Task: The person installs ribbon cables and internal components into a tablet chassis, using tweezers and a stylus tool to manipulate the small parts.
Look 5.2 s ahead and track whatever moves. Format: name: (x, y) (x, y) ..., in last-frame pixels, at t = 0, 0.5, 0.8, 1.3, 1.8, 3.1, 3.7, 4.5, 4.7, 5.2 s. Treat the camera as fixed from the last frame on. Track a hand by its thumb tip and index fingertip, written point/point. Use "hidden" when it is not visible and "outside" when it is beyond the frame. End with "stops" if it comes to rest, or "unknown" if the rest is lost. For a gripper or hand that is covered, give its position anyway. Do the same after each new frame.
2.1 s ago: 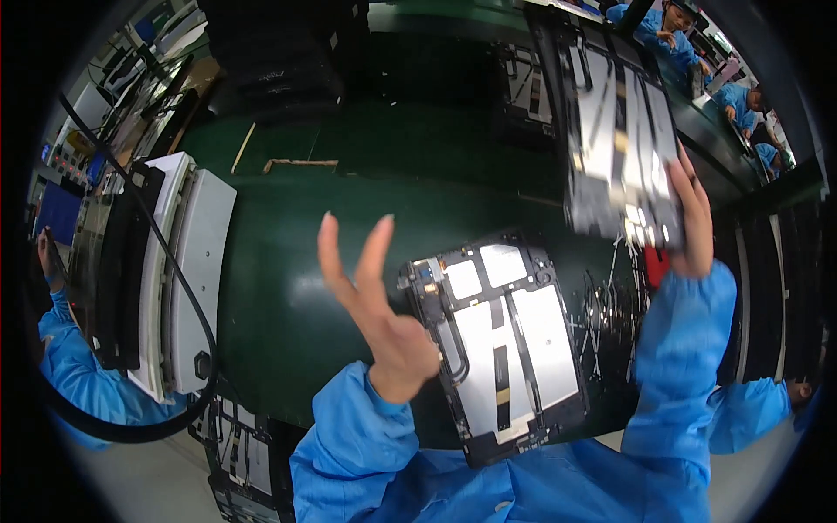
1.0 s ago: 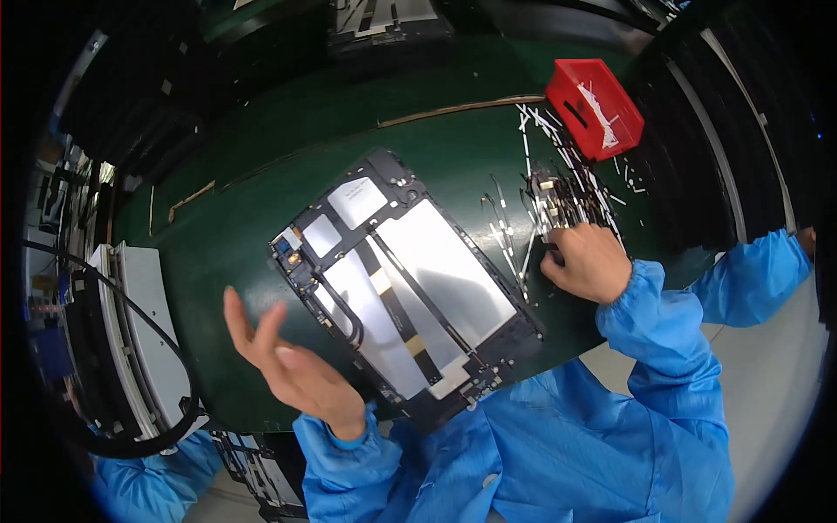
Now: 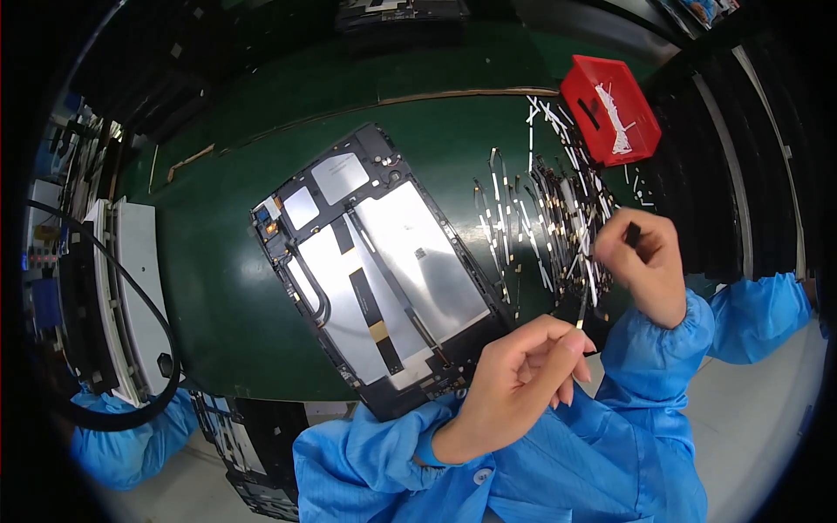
thin black ribbon cable: (582, 314) (482, 411) (395, 304) (377, 292) (331, 300) (364, 397) (311, 419) (314, 295) (311, 292) (343, 307)
flat black stylus tool: (633, 235) (590, 376) (408, 391) (393, 373) (380, 376) (411, 411) hidden hidden hidden hidden
left hand: (575, 339)/(589, 344) (532, 411)/(529, 399) (356, 422)/(350, 382) (337, 432)/(365, 386) (357, 399)/(365, 393) (377, 428)/(364, 405) (344, 384)/(330, 386) (348, 336)/(336, 326) (353, 321)/(348, 311) (359, 305)/(357, 299)
right hand: (602, 241)/(599, 250) (540, 385)/(543, 375) (394, 396)/(395, 381) (392, 379)/(387, 361) (387, 383)/(381, 370) (374, 409)/(356, 397) (624, 143)/(628, 122) (405, 385)/(388, 365) stops

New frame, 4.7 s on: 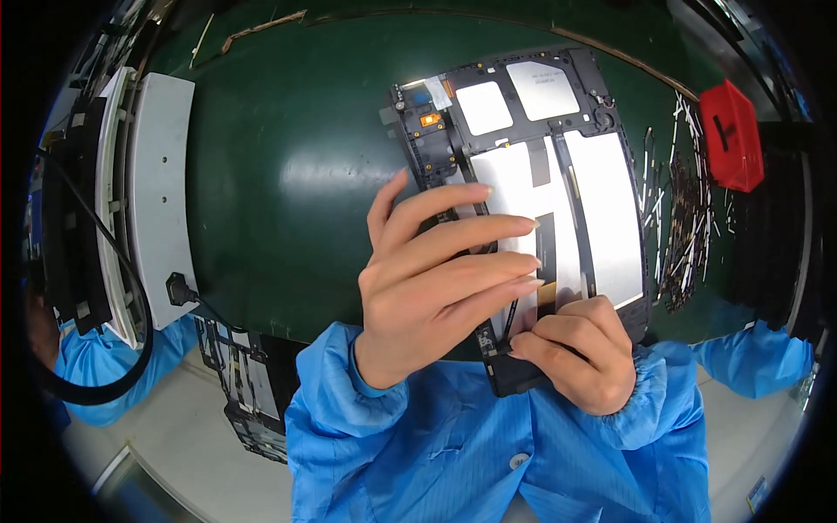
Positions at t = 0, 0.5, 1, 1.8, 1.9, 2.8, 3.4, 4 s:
black tablet chassis with silver panels: (526, 212) (526, 212) (526, 212) (526, 212) (526, 212) (601, 199) outside hidden
thin black ribbon cable: (487, 229) (519, 258) (518, 250) (521, 231) (517, 236) (618, 266) outside hidden
left hand: (510, 275)/(512, 263) (510, 254)/(515, 248) (512, 258)/(516, 242) (502, 260)/(511, 198) (495, 260)/(509, 199) (538, 417)/(466, 255) (409, 118)/(351, 46) (406, 123)/(401, 75)
right hand: (531, 356)/(525, 337) (529, 358)/(523, 339) (530, 360)/(524, 342) (509, 389)/(523, 309) (508, 402)/(509, 318) (664, 265)/(664, 215) outside (643, 203)/(657, 219)

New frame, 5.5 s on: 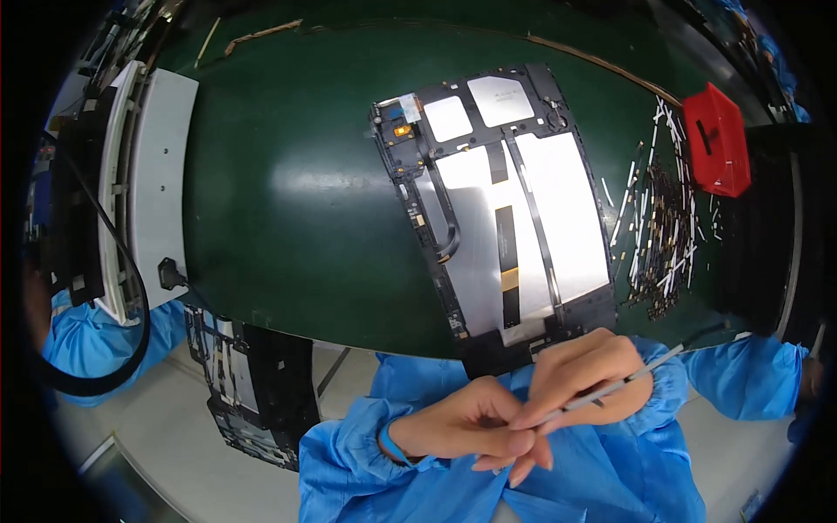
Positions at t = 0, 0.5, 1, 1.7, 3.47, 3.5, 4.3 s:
thin black ribbon cable: (608, 388) (553, 256) (521, 243) (568, 268) (475, 235) (473, 235) hidden
flat black stylus tool: (596, 400) (502, 327) (493, 324) (497, 345) (481, 323) (481, 323) (493, 330)
left hand: (529, 435)/(542, 466) (463, 397)/(455, 337) (426, 380)/(454, 368) (472, 359)/(465, 351) (454, 330)/(438, 316) (453, 330)/(437, 315) (463, 400)/(455, 334)
right hand: (543, 431)/(524, 414) (495, 337)/(500, 316) (493, 334)/(500, 316) (483, 360)/(491, 342) (486, 335)/(494, 323) (486, 335)/(495, 323) (500, 336)/(492, 314)

